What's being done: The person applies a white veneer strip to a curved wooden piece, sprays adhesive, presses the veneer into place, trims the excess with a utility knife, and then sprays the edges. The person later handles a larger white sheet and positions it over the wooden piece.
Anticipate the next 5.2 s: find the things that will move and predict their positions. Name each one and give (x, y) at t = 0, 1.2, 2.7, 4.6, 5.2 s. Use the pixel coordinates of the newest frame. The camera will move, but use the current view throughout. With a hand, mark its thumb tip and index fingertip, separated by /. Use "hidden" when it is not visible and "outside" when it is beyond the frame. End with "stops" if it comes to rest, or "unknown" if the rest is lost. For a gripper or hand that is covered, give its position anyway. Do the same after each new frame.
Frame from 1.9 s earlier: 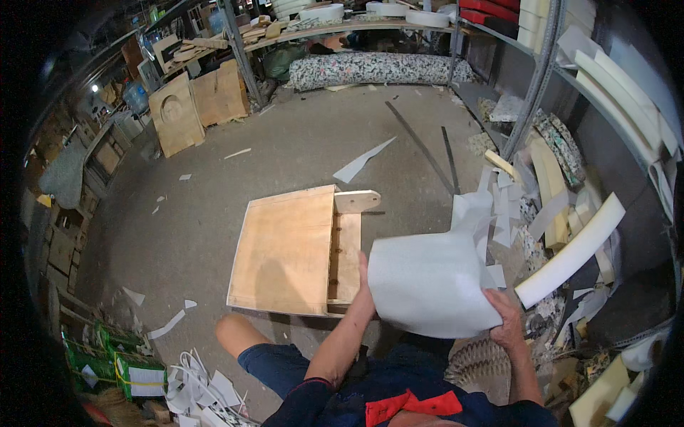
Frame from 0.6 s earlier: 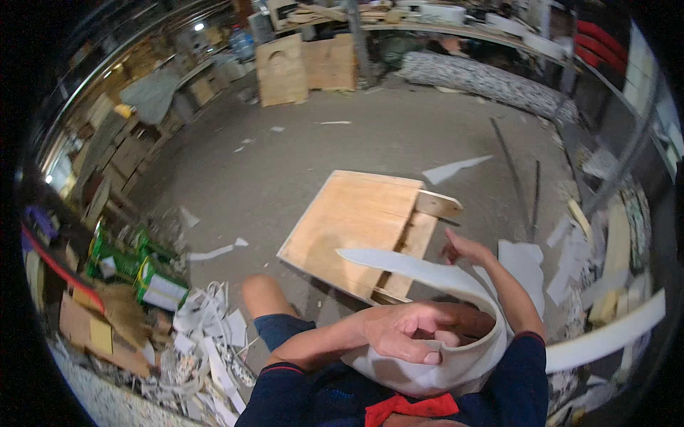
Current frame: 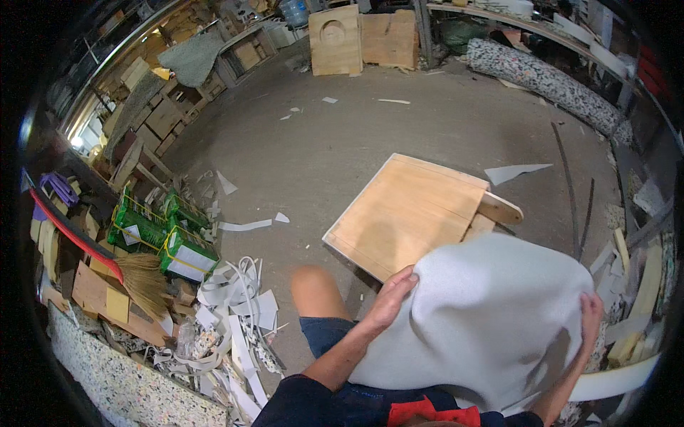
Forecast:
large white sheet: (494, 318) hidden (482, 89) (423, 173) (417, 179)

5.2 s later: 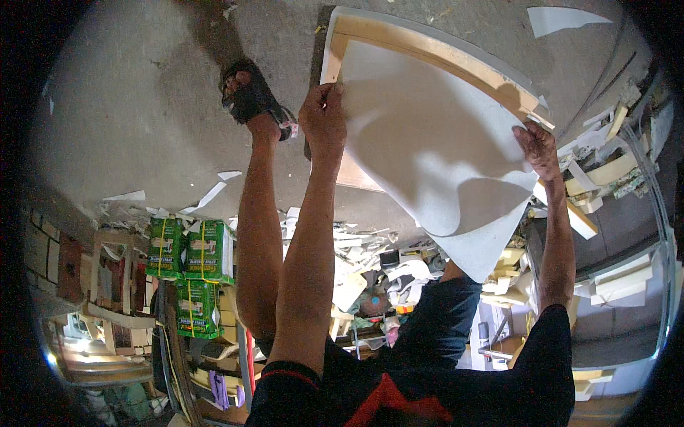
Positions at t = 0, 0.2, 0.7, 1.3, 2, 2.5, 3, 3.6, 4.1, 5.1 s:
large white sheet: (436, 149) (429, 136) (425, 125) (420, 113) (421, 113) (419, 109) (419, 109) (421, 107) (422, 106) (432, 118)
left hand: (336, 87)/(336, 90) (331, 80)/(329, 83) (327, 58)/(322, 60) (333, 46)/(325, 46) (329, 47)/(323, 47) (327, 43)/(323, 41) (327, 42)/(321, 41) (331, 44)/(323, 42) (331, 43)/(324, 42) (366, 25)/(367, 14)
right hand: (517, 131)/(517, 129) (514, 124)/(515, 120) (507, 105)/(509, 109) (503, 107)/(504, 108) (507, 103)/(510, 104) (506, 101)/(507, 100) (506, 101)/(508, 99) (507, 100)/(508, 97) (506, 98)/(507, 94) (499, 90)/(505, 90)

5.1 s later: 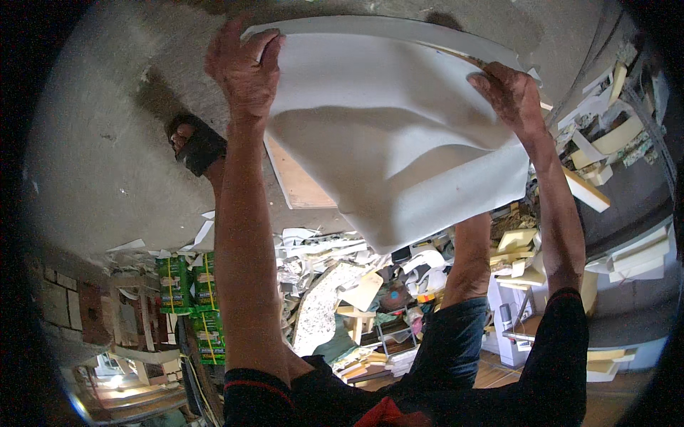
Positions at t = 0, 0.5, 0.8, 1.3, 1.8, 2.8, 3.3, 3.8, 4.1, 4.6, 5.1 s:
large white sheet: (390, 133) (401, 134) (402, 135) (410, 135) (435, 140) (437, 136) (440, 137) (448, 139) (453, 140) (451, 139) (415, 130)
left hand: (284, 40)/(280, 28) (387, 40)/(375, 26) (387, 40)/(382, 30) (414, 47)/(413, 33) (434, 50)/(432, 36) (457, 57)/(455, 45) (471, 61)/(470, 52) (475, 63)/(474, 55) (472, 63)/(471, 56) (484, 74)/(490, 60) (485, 119)/(470, 82)
right hand: (474, 78)/(483, 75) (466, 72)/(481, 72) (466, 71)/(480, 71) (470, 68)/(490, 69) (520, 115)/(521, 93) (520, 92)/(522, 90) (522, 98)/(524, 97) (525, 89)/(531, 87) (529, 88)/(529, 79) (525, 84)/(525, 81) (524, 86)/(550, 64)

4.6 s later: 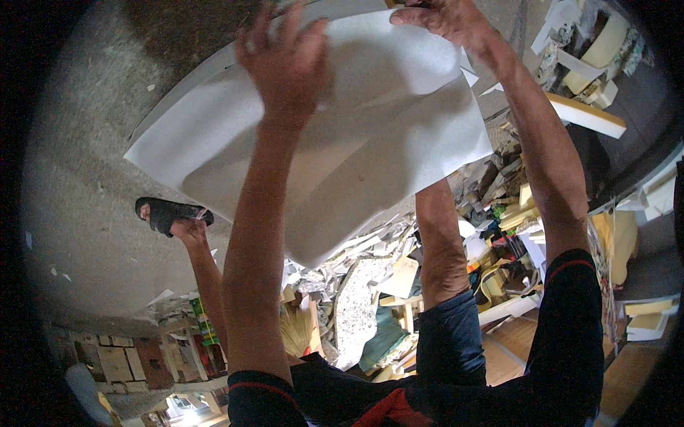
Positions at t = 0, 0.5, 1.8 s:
large white sheet: (324, 135) (281, 146) (272, 170)
left hand: (329, 39)/(323, 20) (358, 90)/(306, 63) (256, 265)/(266, 242)
right hand: (400, 16)/(403, 11) (396, 20)/outside (305, 79)/(295, 24)

